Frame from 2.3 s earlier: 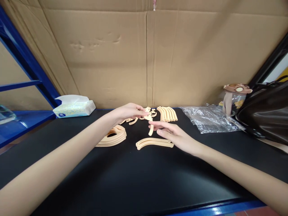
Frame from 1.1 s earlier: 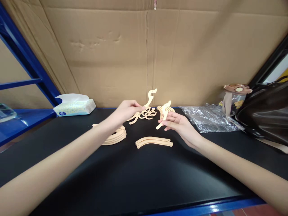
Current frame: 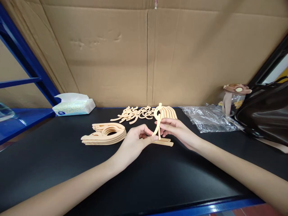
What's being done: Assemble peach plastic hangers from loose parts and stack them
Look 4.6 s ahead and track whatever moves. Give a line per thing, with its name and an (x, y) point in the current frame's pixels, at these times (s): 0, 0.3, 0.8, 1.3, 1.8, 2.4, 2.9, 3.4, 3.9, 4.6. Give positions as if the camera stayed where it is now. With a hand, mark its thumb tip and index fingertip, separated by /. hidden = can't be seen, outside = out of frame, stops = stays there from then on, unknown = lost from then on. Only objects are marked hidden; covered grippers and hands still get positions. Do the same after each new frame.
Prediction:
short curved peach hanger end piece: (160, 121) (159, 123) (158, 125) (158, 132) (159, 129) (161, 128) (160, 131) stops
short curved peach hanger end piece: (158, 121) (155, 123) (156, 125) (152, 126) (153, 128) (155, 127) (157, 133) (156, 135) (158, 134) (158, 134)
peach hanger hook: hidden hidden hidden hidden hidden hidden hidden hidden (146, 110) (143, 101)
left hand: (160, 137)/(153, 139) (158, 140)/(153, 141) (159, 144)/(154, 142) (151, 121)/(149, 132) (153, 126)/(148, 131) (148, 124)/(148, 127) (146, 134)/(153, 132) (148, 135)/(152, 132) (145, 116)/(143, 116) (142, 96)/(142, 98)
right hand: (160, 126)/(156, 124) (159, 127)/(158, 127) (158, 129)/(157, 124) (158, 135)/(154, 130) (159, 129)/(157, 128) (161, 127)/(158, 126) (162, 129)/(159, 130) (162, 130)/(159, 132) (164, 128)/(162, 130) (164, 127)/(162, 129)

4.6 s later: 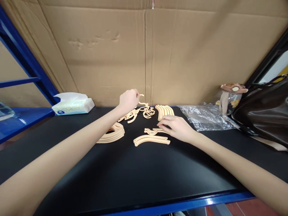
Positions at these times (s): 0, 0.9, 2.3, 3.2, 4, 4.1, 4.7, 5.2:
peach hanger hook: (140, 100) (159, 127) (161, 119) (160, 114) (158, 118) (158, 119) (154, 123) (155, 124)
long peach hanger arm: (152, 140) (152, 140) (151, 137) (158, 151) (141, 146) (141, 147) (146, 145) (147, 144)
left hand: (139, 96)/(139, 98) (143, 135)/(142, 134) (143, 144)/(139, 139) (150, 138)/(148, 140) (152, 138)/(152, 143) (152, 139)/(153, 142) (154, 142)/(156, 146) (153, 144)/(155, 148)
right hand: (160, 125)/(159, 128) (161, 115)/(158, 123) (160, 120)/(154, 117) (157, 123)/(157, 122) (156, 125)/(155, 121) (156, 125)/(154, 121) (154, 128)/(150, 123) (152, 129)/(151, 125)

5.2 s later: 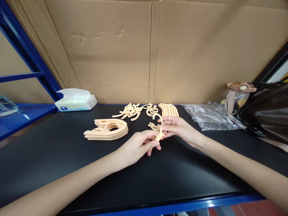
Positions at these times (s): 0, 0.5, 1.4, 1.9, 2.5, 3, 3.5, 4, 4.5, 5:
peach hanger hook: (162, 121) (161, 121) (161, 121) (146, 111) (146, 117) (147, 115) (150, 119) (152, 120) (152, 120) (155, 120)
long peach hanger arm: (154, 142) (153, 143) (150, 146) (133, 141) (132, 149) (134, 145) (134, 149) (135, 149) (134, 152) (136, 150)
long peach hanger arm: hidden hidden hidden (155, 132) (153, 139) (158, 137) (162, 135) (159, 134) (158, 138) (160, 139)
left hand: (160, 142)/(162, 146) (161, 142)/(162, 144) (161, 140)/(160, 141) (148, 122)/(147, 120) (149, 128)/(147, 128) (151, 126)/(148, 127) (152, 129)/(153, 131) (153, 130)/(155, 129) (154, 134)/(154, 134) (155, 134)/(153, 135)
right hand: (159, 127)/(158, 122) (159, 127)/(159, 121) (157, 129)/(158, 119) (159, 133)/(156, 133) (157, 138)/(157, 140) (159, 133)/(159, 137) (161, 129)/(162, 135) (158, 138)/(162, 138) (157, 141)/(170, 142) (156, 141)/(171, 144)

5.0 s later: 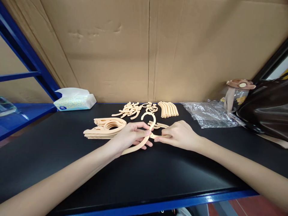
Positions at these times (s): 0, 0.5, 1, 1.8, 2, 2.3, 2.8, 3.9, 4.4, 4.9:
short curved peach hanger end piece: (158, 127) (158, 127) (158, 127) (158, 127) (158, 127) (158, 127) (158, 127) (149, 124) (139, 133) (147, 127)
peach hanger hook: (154, 118) (156, 121) (158, 125) (161, 131) (156, 130) (161, 135) (163, 138) (164, 138) (164, 132) (164, 126)
long peach hanger arm: (136, 148) (145, 144) (143, 143) (152, 147) (154, 148) (158, 143) (164, 146) (162, 146) (154, 145) (154, 137)
long peach hanger arm: (160, 137) (164, 137) (164, 132) (160, 122) (159, 125) (160, 129) (164, 133) (163, 134) (154, 136) (163, 123)
left hand: (154, 132)/(152, 133) (155, 135)/(154, 142) (157, 142)/(144, 146) (158, 151)/(156, 148) (157, 153)/(158, 147) (156, 144)/(153, 146) (155, 146)/(159, 146) (151, 123)/(153, 129) (147, 125)/(142, 133) (150, 128)/(145, 139)
right hand: (156, 139)/(170, 141) (156, 140)/(173, 141) (156, 139)/(165, 133) (160, 128)/(160, 129) (165, 128)/(160, 126) (166, 130)/(160, 131) (163, 125)/(164, 125) (154, 136)/(156, 137) (156, 148)/(157, 146) (158, 139)/(162, 142)

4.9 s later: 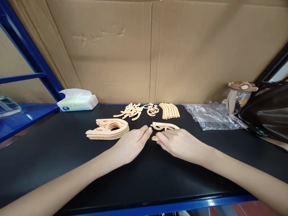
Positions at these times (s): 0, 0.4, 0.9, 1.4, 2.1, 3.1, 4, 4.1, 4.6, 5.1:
short curved peach hanger end piece: (149, 129) (149, 130) (148, 131) (148, 135) (147, 137) hidden hidden hidden hidden hidden
peach hanger hook: (166, 128) (164, 125) (163, 121) (162, 120) (161, 121) (161, 123) (159, 123) (159, 123) (156, 124) (159, 125)
long peach hanger arm: (155, 139) (155, 137) (157, 135) (158, 134) (157, 136) (156, 137) (155, 140) (155, 140) (161, 137) (163, 138)
long peach hanger arm: (165, 125) (163, 125) (165, 116) (164, 115) (164, 116) (163, 120) (162, 120) (161, 120) (156, 120) (158, 120)
left hand: (152, 129)/(147, 141) (150, 130)/(147, 141) (155, 139)/(145, 139) (154, 137)/(145, 141) (153, 140)/(143, 139) (152, 139)/(143, 140) (153, 144)/(144, 143) (153, 144)/(144, 143) (152, 143)/(144, 146) (152, 145)/(146, 148)
right hand: (159, 141)/(164, 144) (159, 139)/(160, 140) (160, 136)/(158, 137) (159, 136)/(156, 135) (160, 138)/(157, 137) (159, 139)/(157, 142) (159, 141)/(157, 144) (159, 141)/(159, 145) (159, 141)/(158, 136) (165, 123)/(161, 125)

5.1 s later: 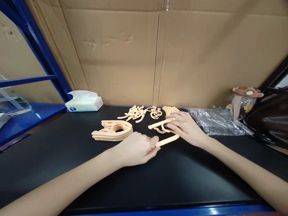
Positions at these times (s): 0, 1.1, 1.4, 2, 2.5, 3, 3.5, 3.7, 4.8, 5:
short curved peach hanger end piece: hidden (157, 131) (153, 125) (158, 132) (162, 140) (165, 144) hidden hidden (152, 140) (153, 141)
peach hanger hook: (163, 127) (166, 125) (167, 124) (167, 125) (165, 126) (165, 126) (163, 128) (163, 131) (154, 143) (154, 142)
long peach hanger arm: (168, 140) (169, 147) (165, 141) (166, 148) (166, 150) (166, 151) (166, 149) (164, 146) (143, 156) (141, 155)
long peach hanger arm: (162, 122) (166, 120) (167, 118) (169, 120) (168, 121) (167, 121) (165, 124) (163, 126) (159, 147) (157, 149)
left hand: (157, 147)/(151, 150) (155, 146)/(159, 151) (149, 135)/(156, 135) (164, 154)/(153, 146) (160, 154)/(156, 146) (159, 154)/(158, 150) (157, 150)/(158, 152) (157, 146)/(160, 145) (155, 142)/(155, 140) (154, 140)/(154, 142)
right hand: (170, 126)/(166, 128) (173, 125)/(167, 127) (174, 124)/(169, 125) (174, 126)/(170, 126) (172, 126)/(170, 128) (172, 127)/(169, 128) (172, 128)/(170, 129) (171, 129)/(171, 132) (161, 148)/(164, 145) (164, 138)/(165, 138)

